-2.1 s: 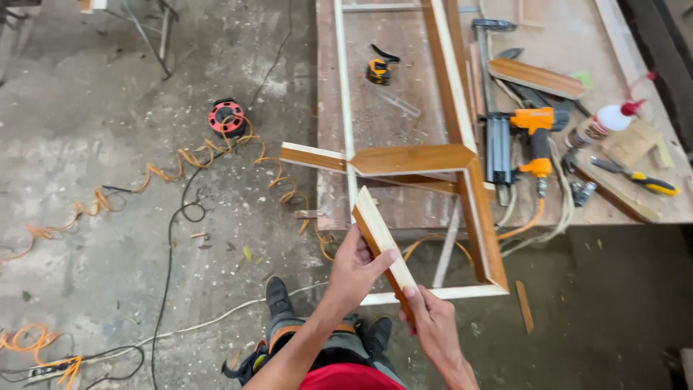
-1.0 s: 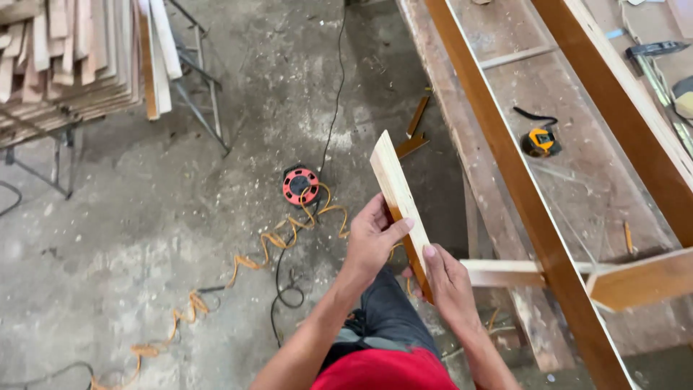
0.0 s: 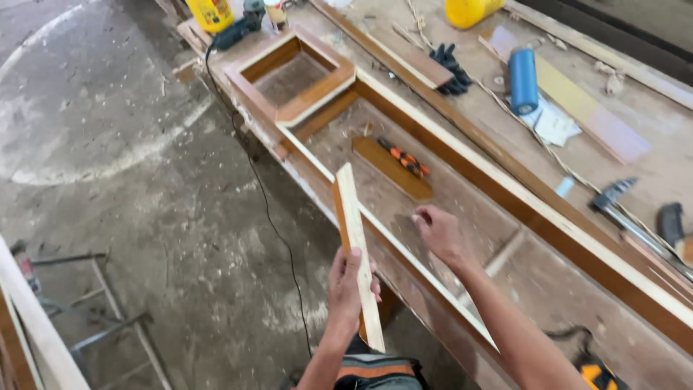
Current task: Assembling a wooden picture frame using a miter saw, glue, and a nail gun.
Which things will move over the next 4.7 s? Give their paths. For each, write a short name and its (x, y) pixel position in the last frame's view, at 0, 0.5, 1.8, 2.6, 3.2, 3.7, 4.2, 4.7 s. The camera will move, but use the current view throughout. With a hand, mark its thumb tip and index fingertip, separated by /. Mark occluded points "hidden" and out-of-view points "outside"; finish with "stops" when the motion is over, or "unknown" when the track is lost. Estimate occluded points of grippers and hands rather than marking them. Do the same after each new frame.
mitered wooden trim strip: (357, 256) (351, 218) outside outside outside outside outside outside
orange-handled pliers: (403, 158) (400, 183) outside outside outside outside outside hidden
left hand: (355, 249)/(365, 255) (351, 205)/(362, 209) outside outside outside outside outside outside
right hand: (416, 216)/(419, 210) (403, 189)/(414, 188) outside outside outside outside outside outside

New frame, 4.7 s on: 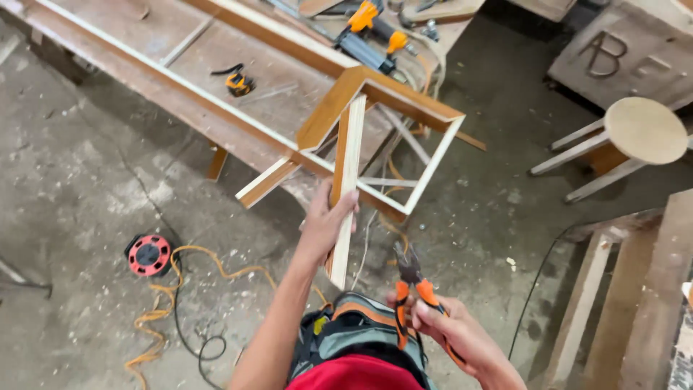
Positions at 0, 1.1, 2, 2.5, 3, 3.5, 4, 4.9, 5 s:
mitered wooden trim strip: (345, 191) (442, 139) (443, 93) (429, 80) (417, 92) (426, 98) (430, 92) (418, 104) (422, 109)
orange-handled pliers: (415, 294) (526, 126) (434, 53) stops
yellow-and-black-handled chisel: (443, 3) (443, 3) (443, 3) (428, 39) (453, 28) (451, 25) (424, 39) (456, 19) (456, 19)
left hand: (355, 194)/(353, 186) (451, 132)/(443, 132) (446, 81)/(433, 90) (432, 73)/(424, 81) (415, 83)/(409, 90) (421, 84)/(427, 100) (417, 79)/(418, 97) (412, 98)/(416, 102) (416, 103)/(416, 106)
right hand: (421, 309)/(419, 326) (518, 157)/(514, 173) (426, 58)/(420, 53) (426, 57)/(421, 48) (443, 66)/(435, 60) (439, 48)/(435, 43) (416, 56)/(412, 54) (448, 99)/(436, 100) (450, 119)/(437, 116)

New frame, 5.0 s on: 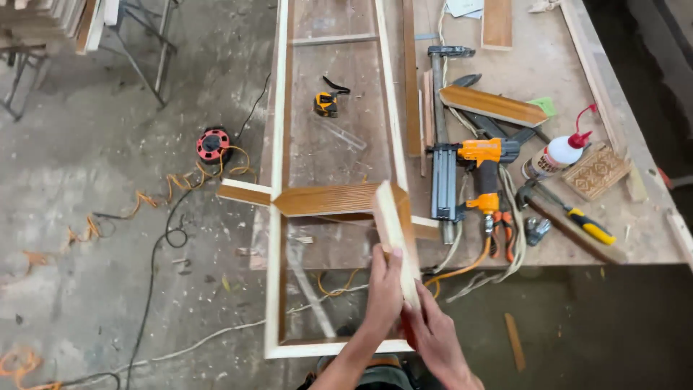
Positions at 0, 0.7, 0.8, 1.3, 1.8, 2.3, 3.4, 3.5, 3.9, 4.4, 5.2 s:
mitered wooden trim strip: (400, 260) (316, 382) outside outside outside outside (294, 307) (298, 317) (313, 290) (288, 278) (300, 245)
dark wooden hand plane: hidden hidden hidden outside outside outside (323, 268) (358, 233) (334, 230) (287, 251) (311, 158)
left hand: (392, 249)/(399, 252) (320, 380)/(331, 376) outside outside outside outside (307, 273)/(328, 235) (315, 277)/(334, 241) (322, 245)/(335, 212) (291, 239)/(304, 206) (298, 203)/(308, 172)
right hand: (411, 301)/(412, 283) outside outside outside outside outside (322, 271)/(375, 267) (348, 229)/(413, 223) (340, 225)/(382, 209) (301, 250)/(339, 233) (315, 179)/(346, 170)

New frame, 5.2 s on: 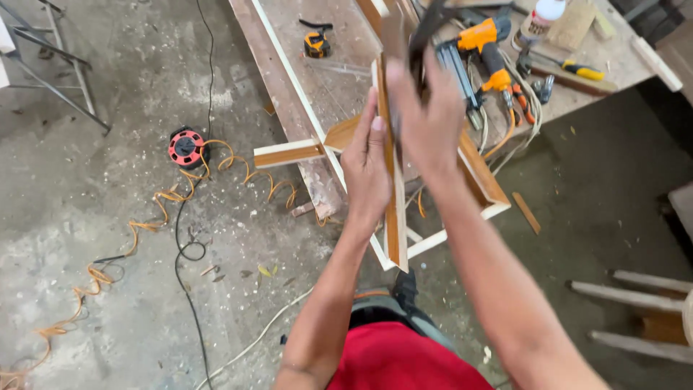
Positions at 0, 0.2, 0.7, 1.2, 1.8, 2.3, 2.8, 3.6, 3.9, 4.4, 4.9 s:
mitered wooden trim strip: (391, 163) (380, 154) (383, 129) (385, 120) (377, 105) (374, 89) (388, 98) (395, 125) (415, 146) (392, 125) (395, 208)
dark wooden hand plane: (401, 56) (396, 200) (400, 185) (399, 152) (429, 235) (404, 200) (410, 141) (414, 168) (436, 35) (437, 255) (458, 155)
left hand: (378, 122)/(370, 90) (365, 118)/(360, 92) (365, 98)/(366, 85) (367, 89)/(367, 76) (358, 73)/(356, 59) (352, 49)/(351, 38) (370, 65)/(366, 50) (381, 84)/(380, 66) (404, 102)/(398, 80) (379, 88)/(372, 75) (419, 153)/(419, 144)
right hand: (395, 85)/(411, 71) (392, 196)/(415, 167) (394, 181)/(418, 151) (394, 159)/(413, 135) (421, 242)/(443, 217) (399, 194)/(419, 159) (405, 162)/(427, 134) (407, 168)/(431, 136) (427, 55)/(449, 40) (430, 262)/(445, 242) (486, 145)/(441, 143)

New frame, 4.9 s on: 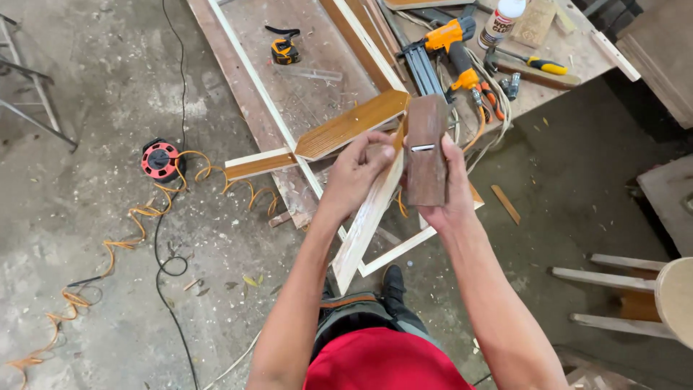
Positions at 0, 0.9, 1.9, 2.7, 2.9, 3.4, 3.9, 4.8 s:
mitered wooden trim strip: (370, 208) (376, 134) (383, 125) (381, 126) (387, 134) (365, 134) (344, 129) (344, 215)
dark wooden hand plane: (427, 152) (404, 188) (409, 190) (411, 209) (406, 150) (394, 213) (381, 214) (367, 79)
left hand: (390, 152)/(389, 142) (357, 68)/(383, 84) (363, 69)/(386, 90) (357, 68)/(382, 88) (363, 73)/(386, 91) (348, 86)/(371, 101) (318, 80)/(345, 94) (296, 213)/(295, 214)
right hand: (454, 139)/(411, 140) (405, 184)/(401, 180) (405, 183)/(404, 175) (406, 204)/(405, 195) (399, 156)/(404, 144) (392, 209)/(394, 191) (377, 209)/(384, 184) (365, 89)/(370, 95)

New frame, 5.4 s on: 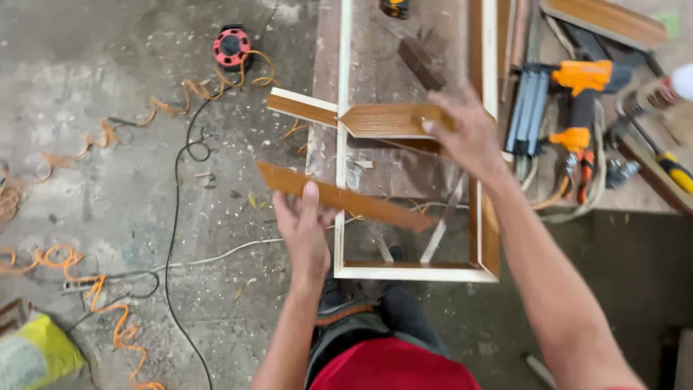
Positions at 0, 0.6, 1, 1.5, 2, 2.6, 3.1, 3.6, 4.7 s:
mitered wooden trim strip: (346, 198) (385, 206) (369, 252) (395, 265) (397, 277) (407, 276) (407, 276) (408, 276) (415, 267)
left hand: (308, 188)/(298, 177) (368, 183)/(355, 164) (326, 235)/(310, 207) (405, 270)/(418, 239) (395, 282)/(400, 262) (396, 291)/(406, 263) (397, 289)/(407, 262) (401, 292)/(406, 261) (411, 278)/(401, 252)
right hand: (427, 128)/(434, 94) (398, 259)/(433, 227) (409, 276)/(413, 248) (403, 294)/(415, 290) (408, 286)/(416, 261) (416, 281)/(423, 268) (406, 292)/(423, 265) (409, 289)/(422, 265) (425, 280)/(436, 260)

